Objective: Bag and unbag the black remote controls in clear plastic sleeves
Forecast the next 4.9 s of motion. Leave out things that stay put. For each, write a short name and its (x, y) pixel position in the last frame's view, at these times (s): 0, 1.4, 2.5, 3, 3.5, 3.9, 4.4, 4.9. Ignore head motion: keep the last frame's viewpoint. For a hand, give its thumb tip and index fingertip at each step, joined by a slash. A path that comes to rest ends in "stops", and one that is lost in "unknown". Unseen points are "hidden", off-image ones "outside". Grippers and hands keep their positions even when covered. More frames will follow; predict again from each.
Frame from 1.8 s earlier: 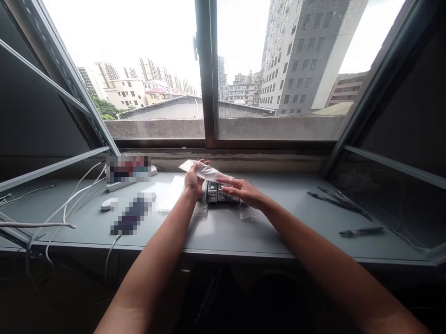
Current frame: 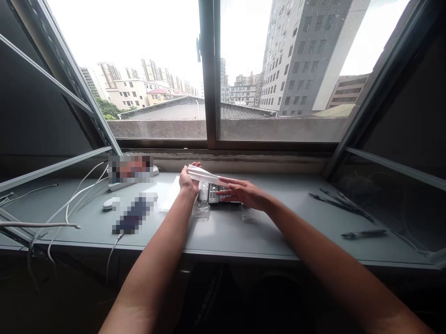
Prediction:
clear plastic sleeve: (206, 175) (207, 172) (200, 170) (200, 170) (200, 170) (200, 172) (201, 173) (198, 171)
black remote control: (236, 195) (236, 195) (234, 192) (238, 178) (240, 176) (241, 176) (242, 172) (243, 173)
left hand: (186, 166)/(194, 161) (202, 160)/(202, 162) (198, 161)/(198, 163) (197, 161)/(197, 163) (198, 161)/(198, 164) (197, 162)/(196, 164) (195, 162)/(196, 167) (200, 161)/(201, 164)
right hand: (229, 186)/(219, 179) (237, 175)/(222, 172) (231, 212)/(225, 190) (237, 177)/(234, 174) (243, 173)/(244, 169) (235, 184)/(235, 172) (244, 172)/(239, 172) (244, 170)/(239, 174)

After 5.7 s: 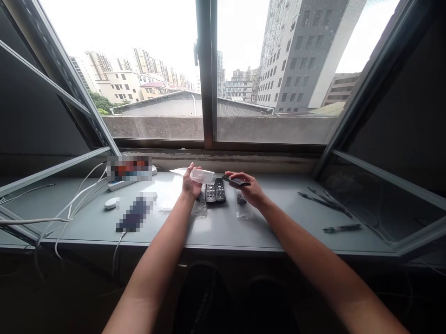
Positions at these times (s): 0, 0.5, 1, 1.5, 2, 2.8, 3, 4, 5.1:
clear plastic sleeve: (195, 174) (195, 174) (193, 175) (198, 173) (204, 168) (208, 167) (207, 167) (208, 168) (215, 170)
black remote control: (236, 181) (237, 180) (226, 188) (225, 191) (224, 187) (219, 176) (218, 176) (214, 175) (216, 172)
left hand: (193, 163)/(194, 167) (190, 163)/(191, 166) (187, 165)/(188, 167) (200, 167)/(203, 166) (214, 170)/(216, 167) (213, 167)/(213, 167) (213, 167)/(210, 168) (212, 168)/(212, 167) (223, 177)/(225, 176)
right hand: (230, 184)/(231, 179) (237, 173)/(235, 180) (226, 185)/(226, 186) (224, 192)/(219, 189) (225, 187)/(220, 184) (228, 179)/(225, 183) (228, 179)/(225, 183) (223, 188)/(218, 184) (224, 186)/(230, 191)

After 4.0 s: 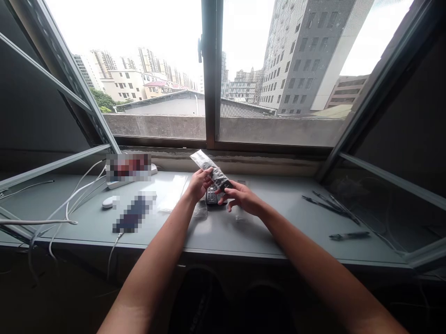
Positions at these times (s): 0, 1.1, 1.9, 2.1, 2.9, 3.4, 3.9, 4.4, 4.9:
clear plastic sleeve: (210, 169) (217, 171) (216, 178) (216, 182) (211, 177) (216, 181) (228, 183) (231, 192) (233, 200)
black remote control: (215, 175) (218, 173) (215, 177) (216, 181) (209, 176) (216, 180) (228, 183) (231, 190) (233, 195)
left hand: (213, 168)/(213, 167) (225, 178)/(226, 177) (207, 166)/(213, 163) (212, 167)/(217, 167) (202, 165)/(205, 163) (214, 166)/(218, 169) (207, 167)/(207, 166) (212, 173)/(213, 173) (212, 174)/(214, 174)
right hand: (225, 190)/(219, 186) (226, 187)/(232, 193) (222, 192)/(226, 196) (221, 198)/(219, 193) (230, 178)/(227, 183) (220, 197)/(219, 203) (225, 188)/(222, 189) (226, 193)/(228, 200) (234, 184)/(239, 195)

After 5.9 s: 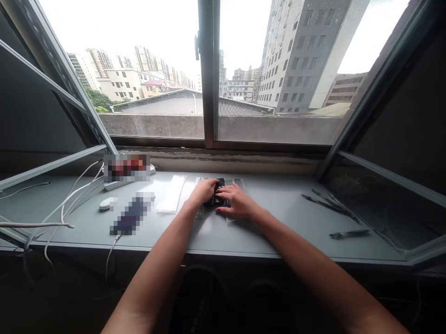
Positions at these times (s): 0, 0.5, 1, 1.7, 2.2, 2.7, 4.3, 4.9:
clear plastic sleeve: hidden hidden hidden (173, 193) (203, 166) (215, 179) (205, 174) (213, 175)
left hand: (215, 184)/(221, 182) (213, 178)/(215, 175) (210, 180)/(211, 179) (196, 177)/(187, 180) (201, 165)/(198, 159) (209, 169)/(203, 163) (213, 170)/(199, 166) (220, 175)/(210, 168)
right hand: (217, 210)/(215, 198) (222, 192)/(216, 184) (221, 195)/(215, 189) (220, 199)/(214, 195) (220, 202)/(214, 199) (218, 194)/(223, 175) (220, 197)/(212, 188) (223, 194)/(216, 179)

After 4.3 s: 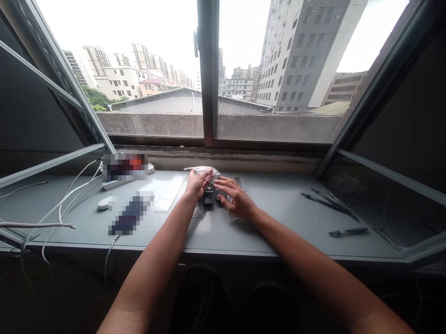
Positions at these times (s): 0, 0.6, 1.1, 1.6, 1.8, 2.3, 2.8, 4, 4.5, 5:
clear plastic sleeve: (204, 173) (212, 174) (211, 171) (217, 174) (217, 176) (214, 176) (206, 177) (202, 185) (204, 175) (194, 174)
left hand: (212, 169)/(198, 165) (219, 174)/(209, 167) (218, 172)/(211, 167) unknown
right hand: (220, 196)/(211, 187) (222, 193)/(216, 178) (223, 193)/(216, 182) (222, 194)/(215, 180) (220, 197)/(214, 178) (218, 201)/(212, 181) (216, 206)/(210, 187) (214, 207)/(207, 189) (215, 205)/(210, 181) (216, 208)/(211, 193)

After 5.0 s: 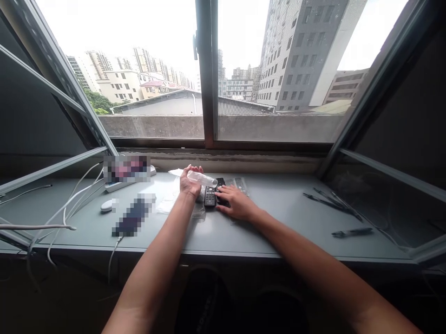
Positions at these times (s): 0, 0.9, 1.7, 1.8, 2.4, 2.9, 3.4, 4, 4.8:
black remote control: (222, 192) (226, 178) (233, 181) (233, 181) (236, 181) (233, 178) (224, 185) (225, 192) (225, 181)
clear plastic sleeve: (195, 176) (197, 173) (198, 170) (198, 171) (196, 172) (195, 173) (194, 172) (196, 170) (212, 159)
left hand: (192, 167)/(189, 168) (189, 160)/(196, 160) (192, 160)/(194, 162) (191, 161)/(194, 163) (191, 161)/(193, 163) (191, 161)/(192, 164) (186, 162)/(189, 165) (191, 159)/(195, 161) (216, 164)/(219, 164)
right hand: (217, 210)/(213, 195) (238, 178)/(238, 179) (237, 180)/(229, 180) (238, 179)/(228, 180) (239, 178)/(230, 179) (229, 188)/(229, 182) (226, 188)/(221, 184) (227, 188)/(221, 190) (227, 187)/(230, 174)

